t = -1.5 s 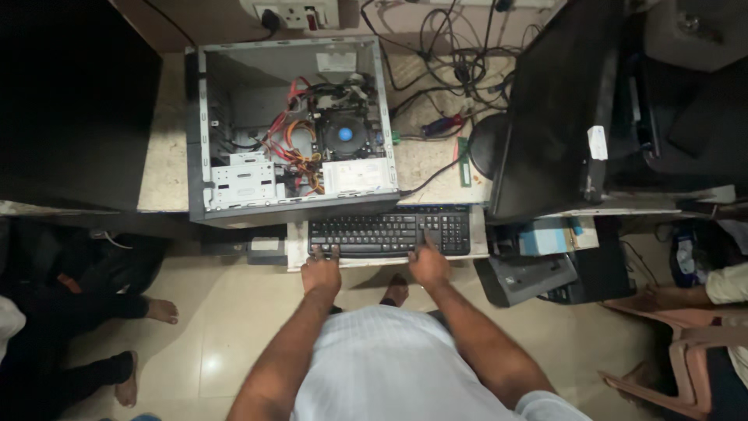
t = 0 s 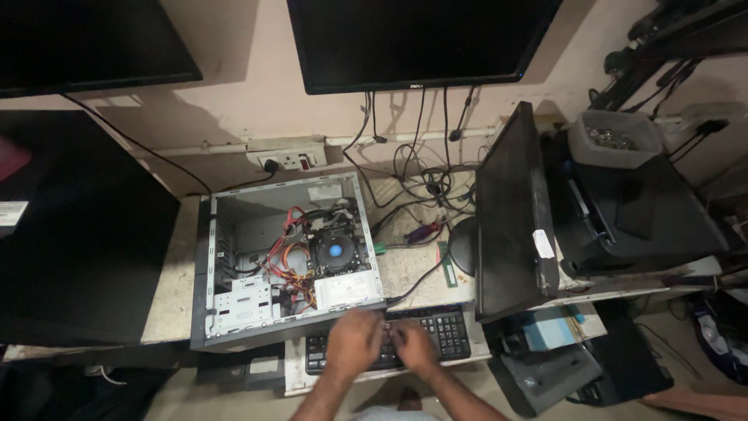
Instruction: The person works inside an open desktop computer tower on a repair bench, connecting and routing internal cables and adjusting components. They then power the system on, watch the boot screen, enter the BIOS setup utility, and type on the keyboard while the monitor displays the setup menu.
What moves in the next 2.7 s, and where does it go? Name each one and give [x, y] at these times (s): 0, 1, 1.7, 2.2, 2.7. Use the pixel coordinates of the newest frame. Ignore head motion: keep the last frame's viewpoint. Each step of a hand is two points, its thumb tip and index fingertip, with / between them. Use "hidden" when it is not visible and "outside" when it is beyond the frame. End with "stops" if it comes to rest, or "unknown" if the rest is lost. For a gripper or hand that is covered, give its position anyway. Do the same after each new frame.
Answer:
left hand: [379, 326]/[378, 318] [289, 260]/[278, 244] [283, 266]/[273, 266] stops
right hand: [392, 331]/[393, 325] [336, 261]/[337, 257] [322, 270]/[326, 263] [312, 284]/[320, 260] [311, 289]/[321, 261]

